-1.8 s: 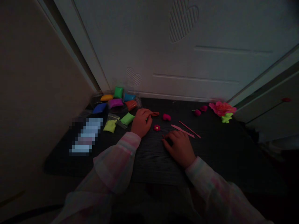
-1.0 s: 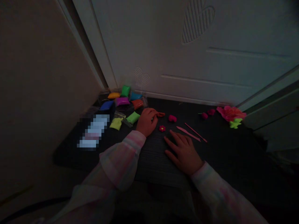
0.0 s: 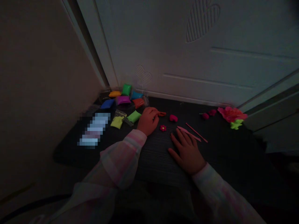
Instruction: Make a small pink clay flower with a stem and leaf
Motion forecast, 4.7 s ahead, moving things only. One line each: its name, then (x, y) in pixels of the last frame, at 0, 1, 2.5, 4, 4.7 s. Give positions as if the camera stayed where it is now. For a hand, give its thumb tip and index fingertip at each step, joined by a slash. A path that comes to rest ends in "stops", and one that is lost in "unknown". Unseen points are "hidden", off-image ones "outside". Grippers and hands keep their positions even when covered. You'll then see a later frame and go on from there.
small pink clay flower: (163, 128) (164, 128) (166, 134) stops
left hand: (157, 115)/(160, 114) (161, 126)/(165, 120) (164, 137)/(171, 129) (164, 138)/(170, 136) (165, 136)/(169, 128)
right hand: (169, 150)/(169, 136) (173, 144)/(175, 138) (173, 137)/(172, 136) (174, 138)/(173, 137) (175, 137)/(174, 134)

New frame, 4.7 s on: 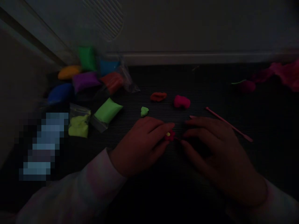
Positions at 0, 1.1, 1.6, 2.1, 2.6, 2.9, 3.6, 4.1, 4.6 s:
light green clay lump: (144, 111) (177, 148) (179, 166) (162, 140) (169, 160) (171, 185) (121, 129) hidden hidden
left hand: (167, 142)/(174, 127) (177, 155)/(182, 138) (188, 173)/(186, 169) (171, 139)/(173, 132) (192, 171)/(191, 167) (192, 214)/(190, 210) (127, 115)/(122, 133) (149, 116)/(152, 117) (153, 119)/(154, 109)
right hand: (186, 143)/(185, 137) (194, 158)/(192, 146) (190, 174)/(186, 174) (226, 186)/(236, 191) (196, 175)/(190, 174) (200, 188)/(188, 189) (194, 159)/(181, 152) (175, 179)/(162, 171) (173, 182)/(165, 175)

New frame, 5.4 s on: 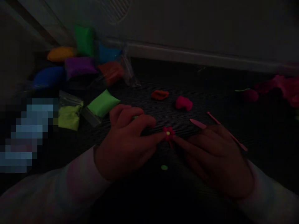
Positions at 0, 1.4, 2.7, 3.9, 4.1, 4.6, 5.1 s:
small pink clay flower: (168, 133) (170, 134) (169, 135) (174, 137) stops
thin pink sculpting stick: (227, 131) (227, 131) (224, 127) (209, 106) (209, 110) (204, 112) (202, 113)
left hand: (154, 140)/(166, 136) (161, 141)/(172, 134) (165, 141)/(164, 132) (168, 151)/(175, 142) (168, 151)/(175, 144) (167, 146)/(175, 143) (166, 145)/(174, 142)
right hand: (184, 151)/(173, 139) (179, 158)/(172, 148) (228, 133)/(227, 134) (188, 121)/(186, 119) (184, 125)/(186, 122) (182, 125)/(184, 124) (180, 126)/(183, 124)

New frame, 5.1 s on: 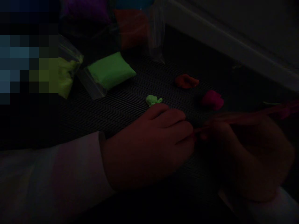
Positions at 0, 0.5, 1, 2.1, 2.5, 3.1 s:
small pink clay flower: (193, 136) (193, 136) (194, 136) (194, 142) (192, 139) (192, 140)
thin pink sculpting stick: (250, 116) (250, 120) (257, 135) (272, 148) (267, 144) (268, 147)
right hand: (210, 126)/(217, 124) (210, 127)/(218, 126) (221, 134)/(226, 133) (234, 142)/(240, 144) (222, 141)/(225, 139) (227, 141)/(232, 140)

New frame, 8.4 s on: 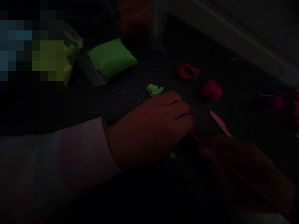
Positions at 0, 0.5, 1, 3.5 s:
thin brown clay stem: hidden (192, 143) (205, 140) (201, 133)
thin pink sculpting stick: (243, 177) outside hidden (268, 195)
left hand: (186, 129)/(186, 128) (181, 133)/(211, 115) (186, 144)/(205, 121) (188, 139)/(189, 132)
right hand: (198, 162)/(194, 151) outside unknown

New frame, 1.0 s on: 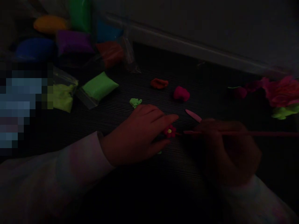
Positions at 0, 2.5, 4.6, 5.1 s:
thin pink sculpting stick: hidden (219, 166) hidden (220, 154)
left hand: (167, 141)/(178, 119) (168, 136)/(170, 130) (169, 138)/(175, 130) (169, 137)/(175, 131)

